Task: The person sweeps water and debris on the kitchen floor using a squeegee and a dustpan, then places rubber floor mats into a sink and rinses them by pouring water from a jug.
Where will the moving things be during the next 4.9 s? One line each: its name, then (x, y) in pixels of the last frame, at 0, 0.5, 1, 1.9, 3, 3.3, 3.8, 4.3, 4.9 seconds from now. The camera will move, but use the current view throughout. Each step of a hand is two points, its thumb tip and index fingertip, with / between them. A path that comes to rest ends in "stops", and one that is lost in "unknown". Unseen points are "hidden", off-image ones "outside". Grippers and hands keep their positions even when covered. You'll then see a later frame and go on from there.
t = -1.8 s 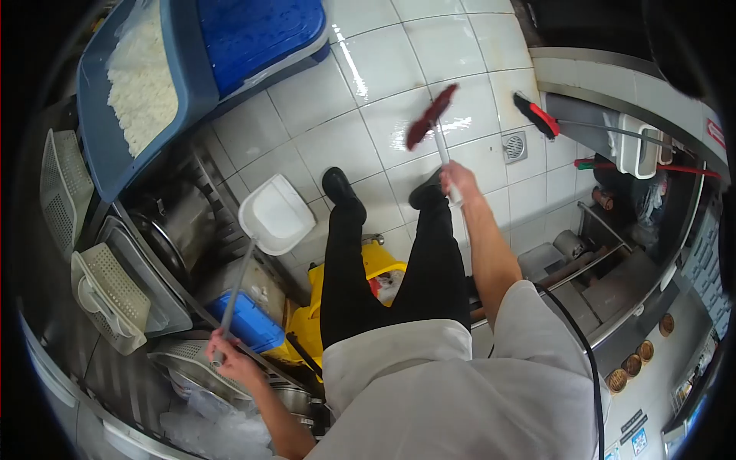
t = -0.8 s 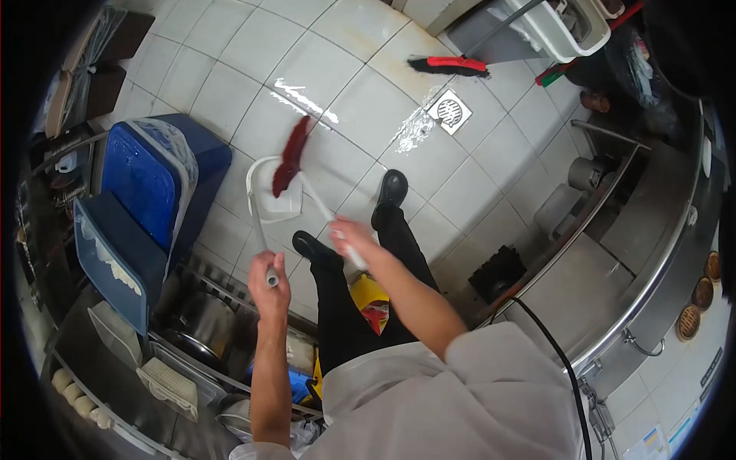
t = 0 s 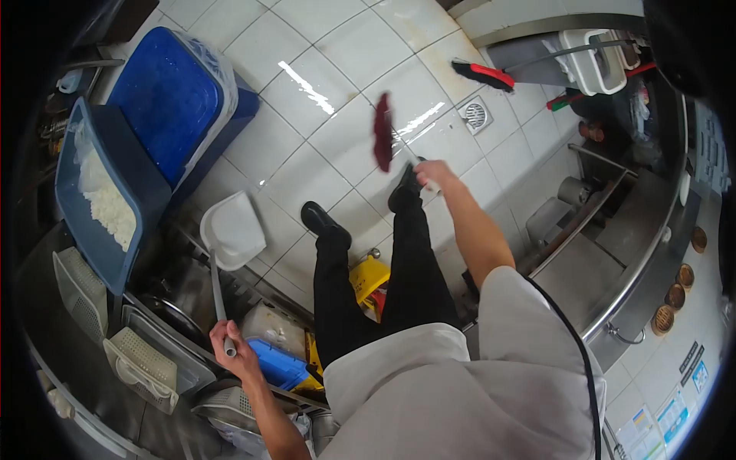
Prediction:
maroon broom with white handle: (391, 136) (452, 115) (504, 130) (325, 8) (515, 30) (521, 121) (507, 173) (549, 165) (567, 134)
white long-handled dustpan: (231, 233) (259, 229) (292, 164) (277, 164) (391, 32) (453, 25) (457, 26) (439, 25) (439, 25)
red and black broom with gray handle: (500, 74) (500, 74) (500, 74) (500, 74) (500, 74) (500, 74) (500, 74) (500, 74) (513, 66)
left hand: (233, 322)/(230, 326) (277, 292)/(273, 299) (370, 210)/(357, 219) (266, 133)/(261, 145) outside outside outside (579, 33)/(566, 22) (628, 63)/(620, 63)
right hand: (412, 172)/(411, 175) (458, 156)/(459, 157) (503, 174)/(501, 173) (342, 32)/(342, 37) (521, 70)/(513, 72) (516, 156)/(510, 157) (498, 193)/(489, 199) (535, 169)/(529, 171) (561, 158)/(556, 157)

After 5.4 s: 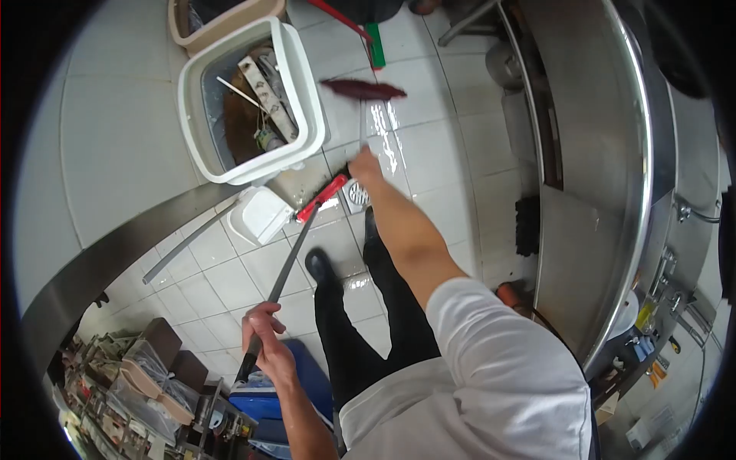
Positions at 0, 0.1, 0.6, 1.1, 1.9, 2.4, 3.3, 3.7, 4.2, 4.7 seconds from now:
maroon broom with white handle: (363, 103) (371, 125) (397, 166) (355, 174) (357, 175) (383, 172) (396, 207) (386, 209) (429, 205) (431, 201)
red and black broom with gray handle: (308, 225) (311, 223) (319, 262) (307, 297) (294, 318) (311, 307) (300, 313) (300, 313) (316, 240) (289, 182)
left hand: (252, 316)/(275, 320) (252, 326)/(276, 330) (262, 395)/(281, 398) (252, 408)/(270, 410) (254, 428)/(271, 427) (268, 429)/(288, 427) (257, 432)/(272, 427) (251, 422)/(266, 417) (282, 343)/(288, 337) (229, 195)/(226, 199)
right hand: (355, 161)/(366, 148) (369, 185)/(378, 169) (411, 230)/(412, 216) (365, 255)/(367, 242) (388, 249)/(380, 235) (419, 249)/(417, 234) (354, 276)/(357, 281) (365, 269)/(368, 274) (467, 297)/(471, 312) (488, 269)/(488, 280)

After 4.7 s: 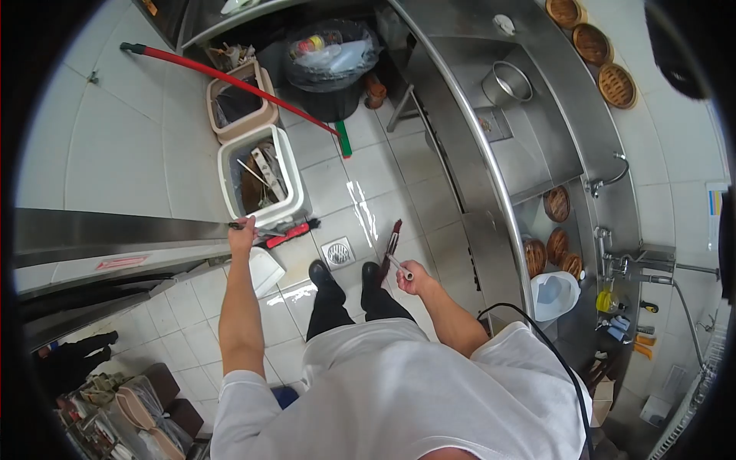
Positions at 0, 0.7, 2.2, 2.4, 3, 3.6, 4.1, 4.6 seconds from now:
maroon broom with white handle: (390, 253) (355, 189) (250, 200) (289, 253) stops
red and black broom with gray handle: (282, 236) (286, 235) (262, 253) stops
green floor brush with red handle: (247, 87) (247, 87) (247, 87) (247, 87) (302, 34) (193, 292) (176, 294) (193, 313)
left hand: (252, 216)/(249, 220) (233, 209)/(235, 222) (242, 258)/(237, 259) (301, 324)/(292, 326) (381, 355)/(380, 354) (405, 391)/(406, 387) (386, 392)/(387, 389) (401, 385)/(402, 379)
right hand: (403, 263)/(402, 269) (384, 207)/(388, 210) (252, 184)/(253, 188) (223, 88)/(229, 70) (252, 48)/(258, 42) (175, 354)/(178, 340) (160, 320)/(158, 307) (247, 342)/(253, 334)

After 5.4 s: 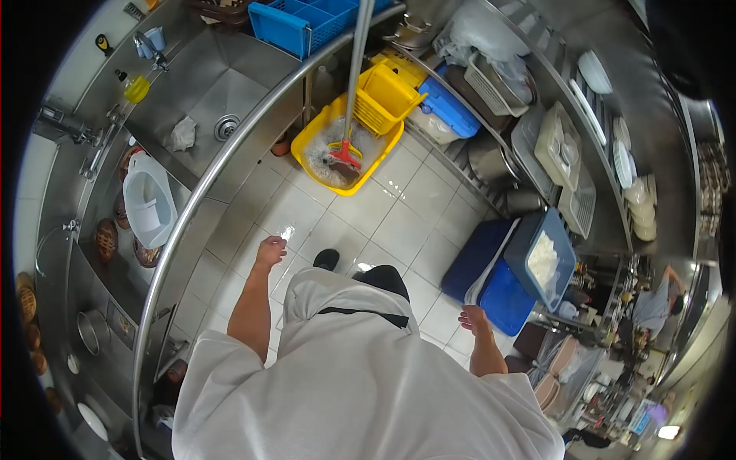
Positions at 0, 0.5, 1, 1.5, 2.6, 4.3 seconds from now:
left hand: (284, 244)/(283, 241) (291, 287)/(291, 287) (409, 325)/(409, 325) (408, 341)/(407, 338) (376, 358)/(375, 355) (259, 419)/(261, 417)
right hand: (463, 304)/(463, 306) (438, 201)/(437, 201) (386, 167)/(388, 166) (382, 192)/(379, 189) (392, 206)/(384, 198) (98, 346)/(95, 344)

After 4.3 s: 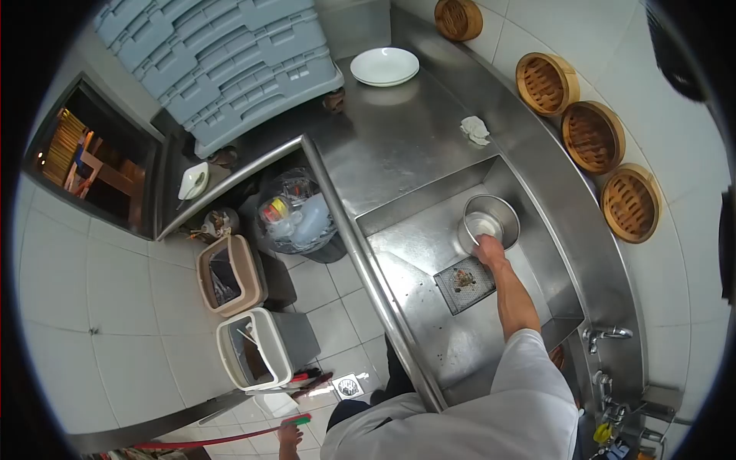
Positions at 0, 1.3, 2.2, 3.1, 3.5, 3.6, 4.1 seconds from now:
small steel pot: (489, 224) (416, 136) stops
stack of black rubber floor mats: (492, 386) (492, 386) (492, 386) (498, 383) (473, 386) (462, 386) (422, 389)
steel bowl with cleaning cloths: hidden hidden (500, 398) (501, 394) (479, 400) (470, 402) (425, 407)
left hand: (299, 425)/(299, 425) (309, 434)/(312, 435) (366, 421)/(366, 418) (486, 378)/(481, 371) (457, 384)/(454, 378) (444, 386)/(442, 379) (398, 399)/(399, 394)
right hand: (477, 247)/(481, 238) (313, 390)/(310, 377) (470, 418)/(471, 419) (503, 397)/(498, 391) (484, 405)/(479, 399) (477, 407)/(472, 401) (448, 413)/(446, 409)

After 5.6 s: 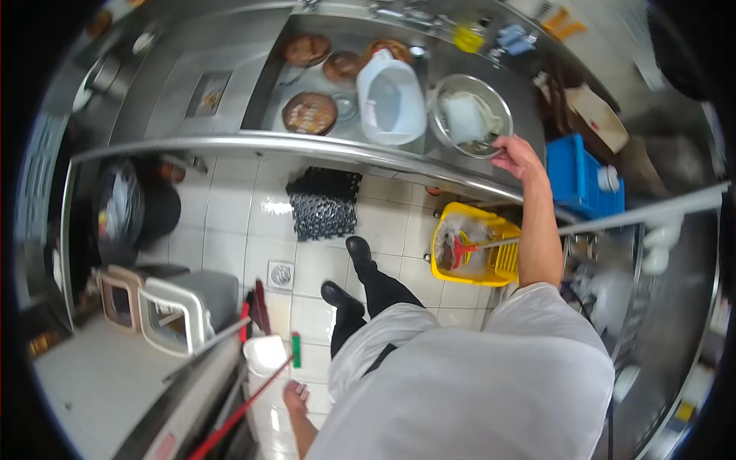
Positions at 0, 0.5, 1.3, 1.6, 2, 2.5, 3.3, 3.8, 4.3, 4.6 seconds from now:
stack of black rubber floor mats: (323, 204) (323, 204) (323, 204) (321, 203) (334, 190) (333, 189) (329, 208) (323, 201) (303, 221) (255, 271)
steel bowl with cleaning cloths: (470, 116) (459, 139) hidden hidden hidden hidden hidden hidden hidden hidden
left hand: (293, 384)/(295, 381) (309, 398)/(307, 399) (287, 242)/(279, 246) (299, 211)/(289, 214) (303, 187)/(295, 185) (316, 206)/(317, 209) (299, 234)/(310, 231) (303, 226)/(305, 224) (285, 247)/(285, 246) (236, 311)/(236, 307)
right hand: (493, 144)/(492, 140) (470, 152)/(466, 153) (341, 212)/(345, 215) (360, 181)/(365, 183) (345, 156)/(351, 159) (326, 154)/(334, 157) (342, 179)/(342, 186) (338, 180)/(335, 189) (314, 203)/(317, 207) (263, 239)/(268, 242)

